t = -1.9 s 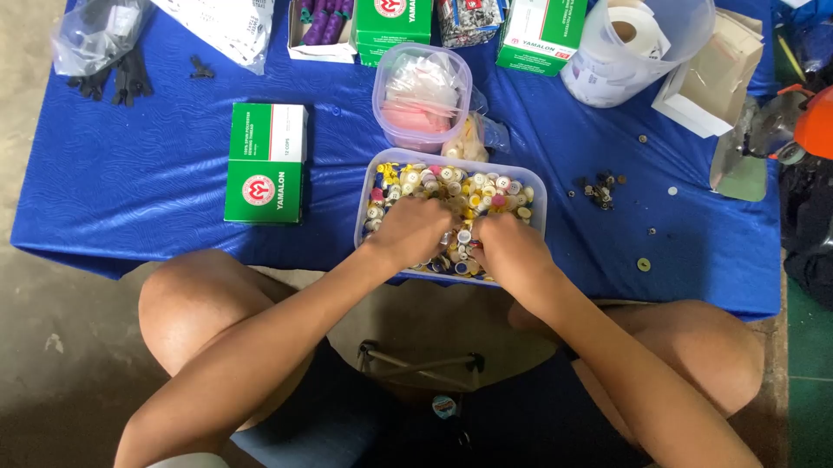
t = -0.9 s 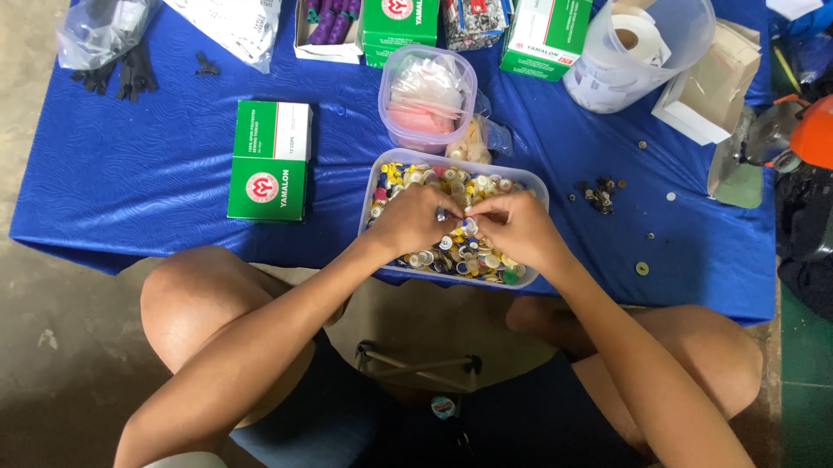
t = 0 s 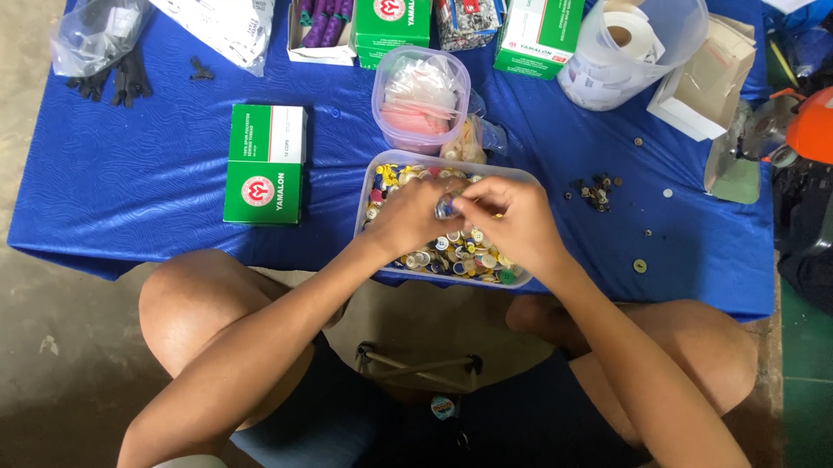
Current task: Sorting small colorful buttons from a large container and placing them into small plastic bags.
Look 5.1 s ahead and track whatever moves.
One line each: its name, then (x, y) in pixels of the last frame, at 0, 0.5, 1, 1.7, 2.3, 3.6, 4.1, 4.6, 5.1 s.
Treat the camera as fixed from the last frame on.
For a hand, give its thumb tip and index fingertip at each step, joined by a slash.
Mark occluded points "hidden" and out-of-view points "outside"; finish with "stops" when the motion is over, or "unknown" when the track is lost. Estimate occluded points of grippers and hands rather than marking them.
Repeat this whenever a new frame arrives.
small clear plastic bag of blue buttons: (444, 208) (445, 204) (418, 171) (433, 205) (431, 213) (423, 194) (423, 185) (416, 174) (435, 188)
left hand: (471, 220)/(469, 202) (473, 216)/(465, 205) (444, 176)/(445, 174) (427, 204)/(432, 201) (429, 220)/(436, 210) (428, 199)/(434, 197) (441, 193)/(447, 189) (454, 186)/(453, 176) (471, 207)/(473, 168)
right hand: (459, 201)/(456, 198) (459, 199)/(458, 194) (480, 206)/(479, 197) (458, 183)/(457, 177) (480, 207)/(470, 194) (447, 223)/(447, 216) (456, 202)/(459, 194) (455, 192)/(456, 182) (450, 191)/(445, 181)

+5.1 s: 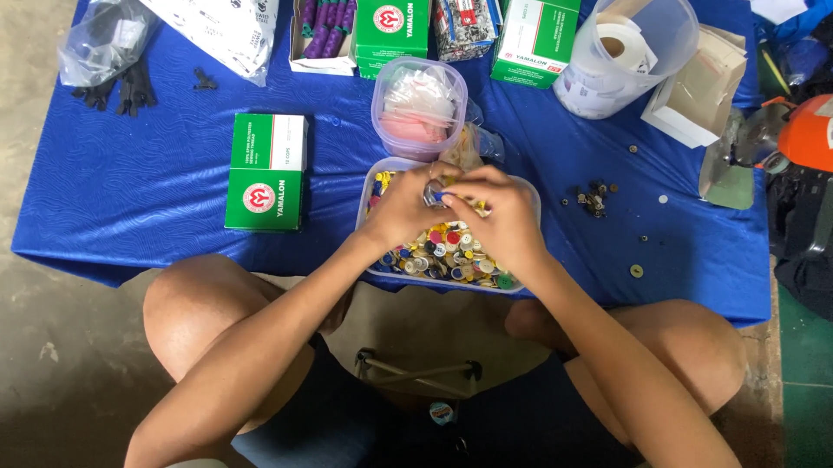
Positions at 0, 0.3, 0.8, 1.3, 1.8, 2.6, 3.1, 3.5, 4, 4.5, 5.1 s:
small clear plastic bag of blue buttons: (433, 194) (430, 189) (443, 232) (416, 212) (435, 215) (436, 208) (437, 204) (430, 194) (430, 194) (425, 184) (440, 190)
small blue button: hidden hidden hidden hidden hidden hidden hidden hidden hidden (454, 186) (438, 197)
left hand: (469, 212)/(471, 174) (463, 196)/(462, 187) (446, 230)/(444, 228) (413, 223)/(417, 211) (441, 218)/(448, 203) (438, 201)/(448, 198) (438, 203)/(442, 199) (435, 194)/(436, 191) (432, 196)/(436, 193) (447, 186)/(453, 182) (472, 208)/(475, 124)
right hand: (448, 196)/(442, 187) (473, 189)/(453, 167) (472, 230)/(466, 227) (460, 231)/(462, 222) (474, 208)/(472, 204) (473, 194)/(474, 200) (473, 199)/(465, 197) (469, 198)/(466, 195) (460, 198)/(456, 196) (467, 192)/(457, 179) (450, 198)/(436, 186)

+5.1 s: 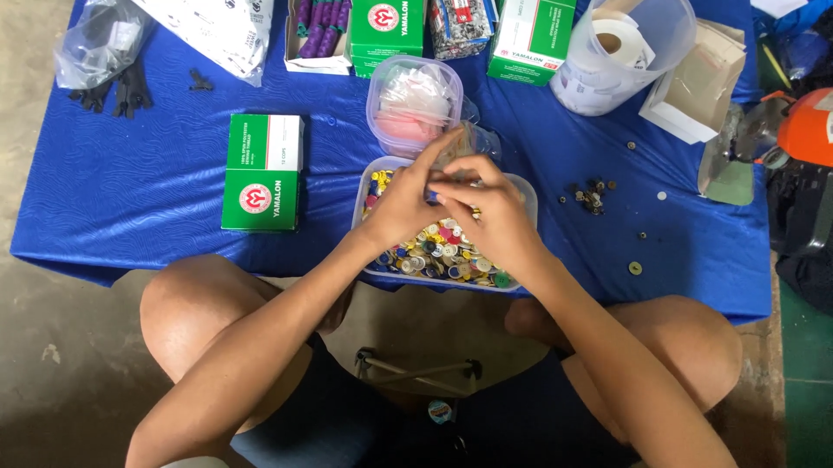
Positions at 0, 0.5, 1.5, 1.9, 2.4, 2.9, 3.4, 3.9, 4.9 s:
small clear plastic bag of blue buttons: (435, 190) (436, 180) (428, 198) (426, 203) (418, 194) (414, 190) (416, 193) (410, 189) (417, 179)
left hand: (467, 207)/(469, 123) (456, 200)/(462, 169) (398, 224)/(396, 213) (423, 212)/(430, 201) (417, 201)/(422, 195) (417, 197)/(422, 183) (416, 200)/(420, 185) (403, 195)/(417, 181) (438, 185)/(441, 174)
right hand: (445, 197)/(430, 186) (448, 190)/(443, 186) (447, 205)/(448, 200) (444, 215)/(438, 202) (459, 206)/(445, 203) (443, 211)/(439, 204) (437, 207)/(431, 205) (442, 213)/(436, 210) (451, 201)/(449, 184)

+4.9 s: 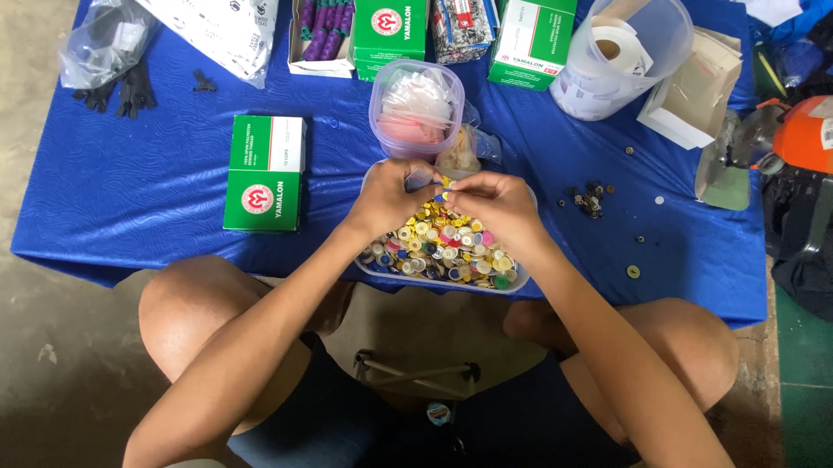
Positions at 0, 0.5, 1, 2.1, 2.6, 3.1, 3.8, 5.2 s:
small clear plastic bag of blue buttons: (418, 181) (418, 179) (426, 190) (411, 183) (413, 185) (416, 188) (402, 169) (417, 198)
left hand: (439, 187)/(442, 176) (443, 185)/(447, 171) (451, 210)/(450, 180) (412, 188)/(402, 185) (415, 187)/(399, 188) (423, 183)/(422, 186) (420, 167)/(416, 173) (425, 203)/(427, 199)
right hand: (451, 202)/(450, 186) (461, 189)/(453, 174) (461, 187)/(451, 174) (432, 210)/(421, 203) (438, 212)/(435, 208) (456, 196)/(448, 184) (454, 195)/(451, 188) (442, 208)/(433, 204)

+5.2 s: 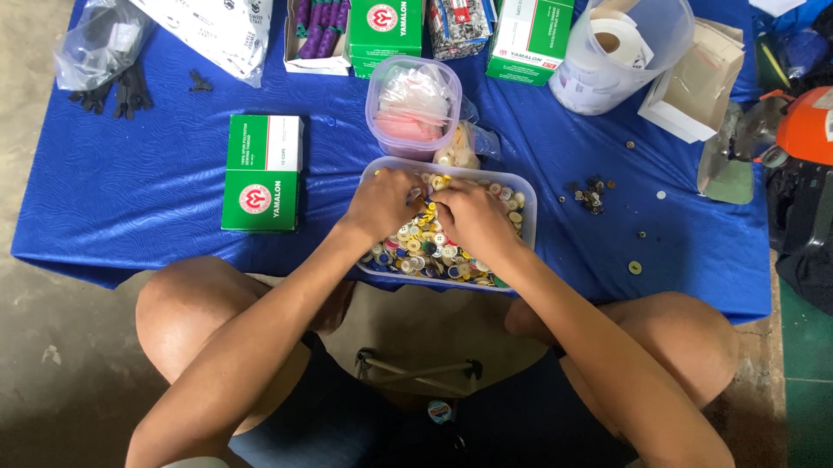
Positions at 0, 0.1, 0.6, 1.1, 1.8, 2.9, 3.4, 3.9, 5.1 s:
small clear plastic bag of blue buttons: (415, 195) (415, 195) (418, 191) (426, 190) (443, 181) hidden hidden hidden (448, 184)
left hand: (423, 200)/(425, 196) (423, 200)/(425, 198) (429, 196)/(430, 196) (460, 215)/(452, 181) (470, 204)/(469, 190) (432, 183)/(421, 176) (421, 150)/(422, 128) (418, 145)/(424, 123) (450, 185)/(463, 178)
right hand: (440, 205)/(431, 202) (439, 204)/(429, 199) (435, 208)/(430, 203) (450, 171)/(447, 168) (456, 167)/(455, 170) (482, 129)/(500, 125) (476, 250)/(489, 251) (491, 166)/(480, 155) (477, 193)/(463, 175)

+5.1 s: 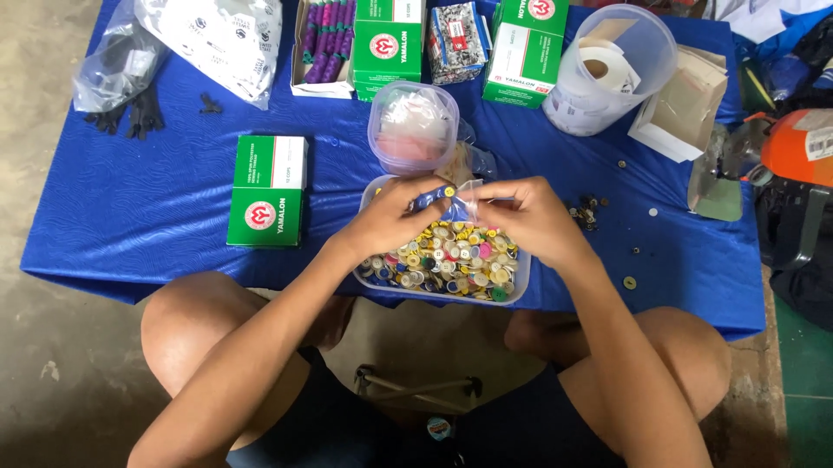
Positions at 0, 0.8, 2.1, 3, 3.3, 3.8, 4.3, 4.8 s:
small clear plastic bag of blue buttons: (446, 202) (448, 197) (406, 165) (419, 210) (414, 199) (413, 188) (427, 206) (368, 144)
left hand: (448, 203)/(460, 196) (449, 194)/(467, 174) (421, 186)/(411, 178) (399, 221)/(402, 214) (405, 217)/(411, 212) (437, 199)/(436, 204) (452, 223)/(443, 215) (386, 132)/(399, 156)
right hand: (474, 210)/(460, 193) (465, 196)/(463, 184) (437, 219)/(439, 217) (442, 221)/(433, 218) (438, 223)/(434, 222) (451, 195)/(448, 190) (450, 188)/(442, 180) (409, 223)/(400, 222)

